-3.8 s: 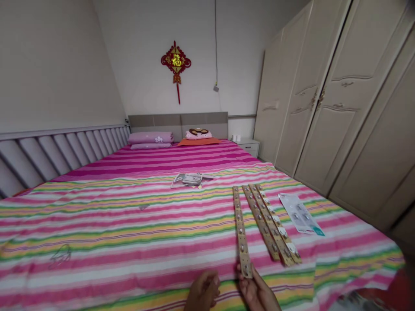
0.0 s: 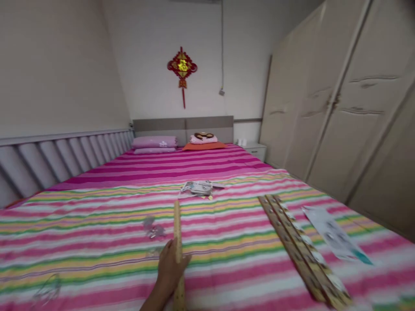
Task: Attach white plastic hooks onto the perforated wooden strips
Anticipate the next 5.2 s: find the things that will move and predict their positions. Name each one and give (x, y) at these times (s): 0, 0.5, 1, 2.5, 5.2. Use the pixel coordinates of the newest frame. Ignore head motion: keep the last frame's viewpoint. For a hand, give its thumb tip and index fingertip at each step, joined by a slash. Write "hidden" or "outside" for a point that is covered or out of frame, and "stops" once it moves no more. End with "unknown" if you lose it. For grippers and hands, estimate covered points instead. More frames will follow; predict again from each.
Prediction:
perforated wooden strip: (178, 248) (177, 239) (178, 242) (184, 245) (184, 245)
perforated wooden strip: (287, 243) (287, 243) (280, 239) (152, 226) (178, 235)
left hand: (185, 252)/(178, 239) (183, 249)/(178, 238) (186, 255)/(180, 246) (136, 221)/(142, 228) (190, 263)/(189, 246)

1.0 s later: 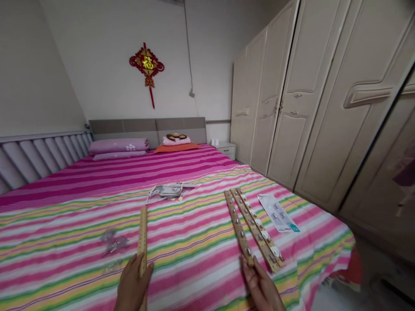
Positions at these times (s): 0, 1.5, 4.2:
perforated wooden strip: (238, 226) (108, 240) (143, 244)
left hand: (150, 262)/(146, 254) (86, 238)/(97, 245) (155, 269)/(155, 252)
right hand: (249, 257)/(249, 254) (108, 269)/(112, 264) (269, 277)/(267, 282)

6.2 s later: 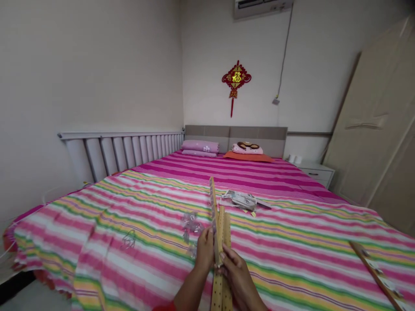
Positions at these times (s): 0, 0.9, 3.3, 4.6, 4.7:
perforated wooden strip: (214, 221) (214, 216) (244, 253) (246, 256) (247, 269)
perforated wooden strip: (377, 274) (377, 274) (377, 274) outside outside
left hand: (212, 227)/(215, 228) (203, 215)/(203, 212) (243, 287)/(247, 271) (244, 286)/(247, 270) (246, 289)/(249, 272)
right hand: (220, 252)/(219, 242) (220, 242)/(219, 234) unknown

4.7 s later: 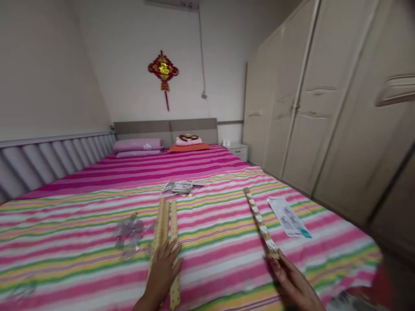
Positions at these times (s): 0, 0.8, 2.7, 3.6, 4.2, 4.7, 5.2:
perforated wooden strip: (157, 240) (157, 240) (157, 240) (153, 251) (156, 250) stops
perforated wooden strip: (260, 222) (157, 222) hidden hidden (182, 247) (178, 248) (178, 249)
left hand: (179, 258)/(182, 245) (153, 232)/(162, 236) (128, 197)/(137, 202) (151, 244)/(155, 234) (153, 288)/(148, 272) (150, 288)/(148, 270) (155, 304)/(162, 280)
right hand: (274, 254)/(272, 252) (157, 251)/(159, 247) unknown

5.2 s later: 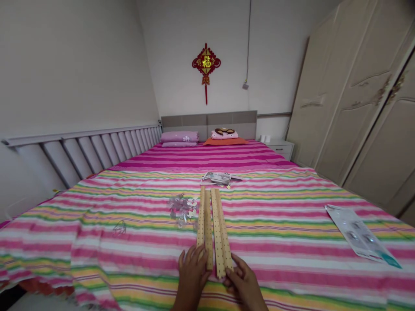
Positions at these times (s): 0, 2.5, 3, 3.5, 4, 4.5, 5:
small white plastic hook: hidden hidden hidden (185, 208) (220, 242) (224, 252) (227, 254)
left hand: (202, 267)/(208, 251) (191, 211)/(194, 210) (196, 208)/(194, 205) (193, 211)/(189, 201) (214, 244)/(218, 236) (221, 247)/(208, 234) (223, 249)/(211, 242)
right hand: (225, 265)/(229, 253) (261, 242)/(264, 272) (258, 245)/(264, 272) (244, 244)/(248, 269) (226, 240)/(226, 252) (229, 249)/(226, 251) (227, 265)/(226, 247)

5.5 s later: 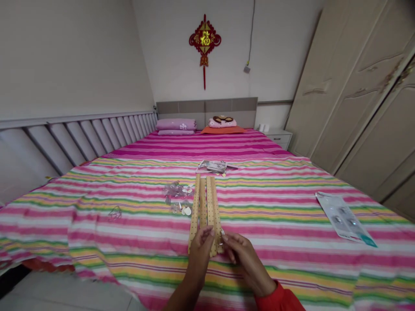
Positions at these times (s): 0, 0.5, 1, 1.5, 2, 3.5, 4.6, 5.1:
perforated wooden strip: (217, 213) (217, 213) (217, 213) (217, 213) (217, 213) (217, 213) (217, 213) (230, 213)
small white plastic hook: (222, 238) (221, 244) (221, 246) (220, 241) (222, 240) (220, 242) (224, 248) (238, 255)
left hand: (217, 232)/(214, 228) (223, 255)/(221, 232) (219, 250)/(222, 242) (221, 243)/(218, 245) (212, 248)/(212, 241) (221, 250)/(222, 240) (221, 249)/(225, 238) (238, 252)/(238, 244)
right hand: (223, 235)/(220, 239) (222, 244)/(220, 247) (221, 246)/(220, 250) (223, 235)/(222, 240) (222, 234)/(222, 235) (219, 233)/(221, 235) (223, 252)/(221, 251) unknown

